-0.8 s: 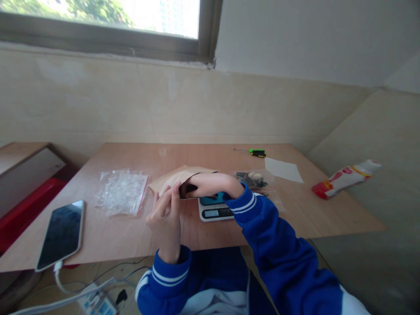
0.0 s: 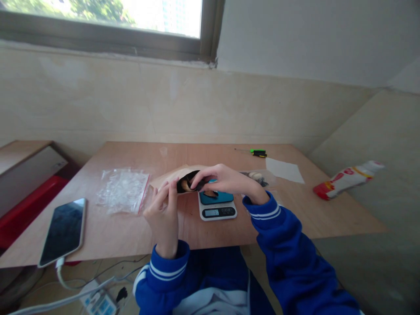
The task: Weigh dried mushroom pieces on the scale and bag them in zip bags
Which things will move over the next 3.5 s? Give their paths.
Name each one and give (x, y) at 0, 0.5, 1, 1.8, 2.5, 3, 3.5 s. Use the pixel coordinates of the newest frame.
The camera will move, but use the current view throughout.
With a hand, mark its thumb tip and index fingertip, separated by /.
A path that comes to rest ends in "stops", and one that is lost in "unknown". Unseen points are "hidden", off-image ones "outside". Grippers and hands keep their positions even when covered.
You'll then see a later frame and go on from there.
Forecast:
brown kraft paper pouch: (177, 179) (181, 175) stops
handful of dried mushroom pieces: (190, 184) (208, 166) (208, 180) (212, 175) (213, 177) (215, 176) (212, 178)
left hand: (174, 185)/(176, 179) (168, 173)/(171, 174) (163, 166)/(168, 168) (165, 168)/(170, 172) stops
right hand: (201, 189)/(192, 190) (217, 173)/(217, 168) (213, 181)/(206, 181) (213, 173)/(210, 169) (214, 171)/(211, 171) (218, 173)/(215, 171) (214, 173)/(211, 170)

